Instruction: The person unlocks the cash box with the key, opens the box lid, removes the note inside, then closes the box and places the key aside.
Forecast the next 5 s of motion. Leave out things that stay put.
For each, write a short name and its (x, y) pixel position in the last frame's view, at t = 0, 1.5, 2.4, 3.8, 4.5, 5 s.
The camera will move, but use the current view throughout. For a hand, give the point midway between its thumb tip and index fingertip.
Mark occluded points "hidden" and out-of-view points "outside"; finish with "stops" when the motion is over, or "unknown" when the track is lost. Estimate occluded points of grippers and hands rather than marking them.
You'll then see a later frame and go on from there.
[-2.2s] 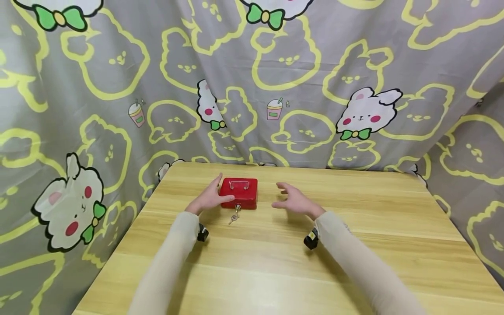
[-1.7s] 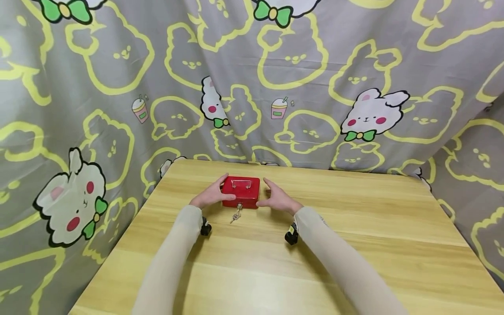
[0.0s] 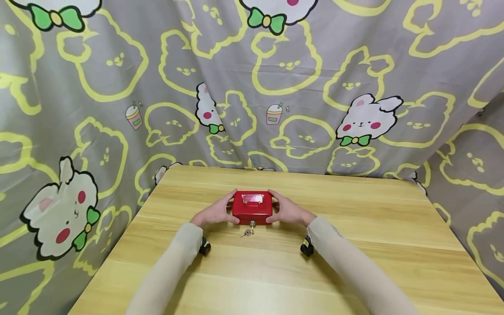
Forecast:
red metal cash box: (253, 207) (280, 212) (286, 212) stops
small silver keys on a ring: (250, 230) (276, 236) (282, 236) stops
left hand: (238, 205) (265, 209) (272, 209) stops
right hand: (267, 205) (295, 211) (302, 212) (309, 236) (292, 236) (288, 237)

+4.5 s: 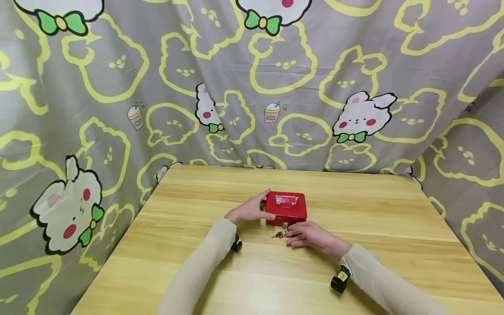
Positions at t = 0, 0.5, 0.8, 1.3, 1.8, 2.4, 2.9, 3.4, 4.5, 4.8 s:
right hand: (291, 230) (287, 232) (286, 232) (286, 231) (286, 232) (286, 232) (285, 232) (289, 232) (308, 208) (303, 209)

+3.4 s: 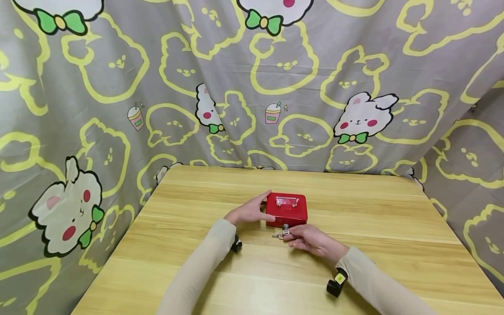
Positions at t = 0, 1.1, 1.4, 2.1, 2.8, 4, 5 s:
right hand: (290, 233) (309, 209) (304, 210) (302, 210) (302, 209) (302, 193) (305, 180)

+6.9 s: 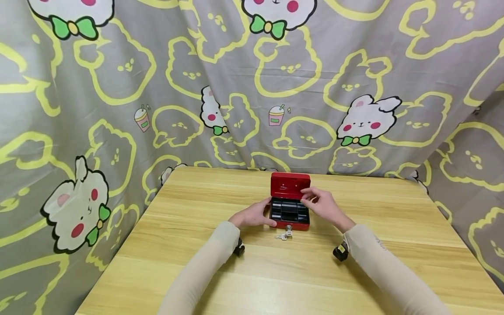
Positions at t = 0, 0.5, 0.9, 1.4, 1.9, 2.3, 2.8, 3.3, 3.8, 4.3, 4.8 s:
black plastic coin tray: (289, 211) (289, 211) (289, 211) (285, 210) (285, 210) (286, 209) (287, 206) (296, 202) (314, 204) (328, 203) (329, 202)
right hand: (302, 197) (290, 211) (286, 213) (284, 215) (284, 216) (285, 213) (286, 210) (296, 209) (313, 210) (328, 208) (329, 207)

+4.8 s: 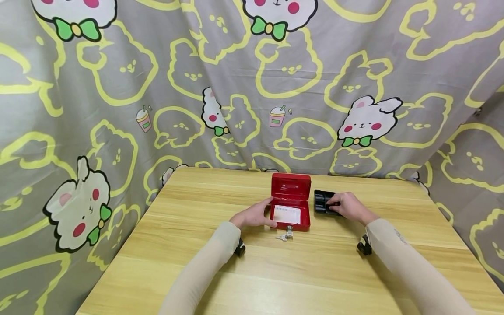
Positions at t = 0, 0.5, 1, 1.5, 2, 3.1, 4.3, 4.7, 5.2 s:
folded paper note with orange tint: (287, 214) (287, 214) (287, 214) (287, 214) (287, 214) (286, 214) (284, 213) (284, 210) (297, 204)
right hand: (329, 208) (327, 207) (327, 203) (314, 206) (298, 210) (297, 212) (292, 208) (291, 209) (306, 203)

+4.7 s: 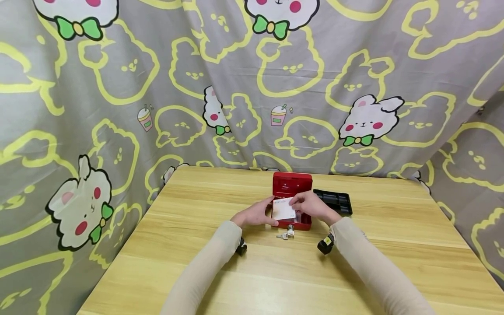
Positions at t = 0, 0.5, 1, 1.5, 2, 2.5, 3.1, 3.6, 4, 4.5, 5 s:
folded paper note with orange tint: (285, 209) (299, 203) (326, 207) (330, 221) (325, 222) (321, 226) stops
right hand: (292, 208) (308, 202) (336, 205) (339, 218) (333, 221) (334, 210) (303, 211) (297, 214) (295, 213) (294, 210) (294, 208)

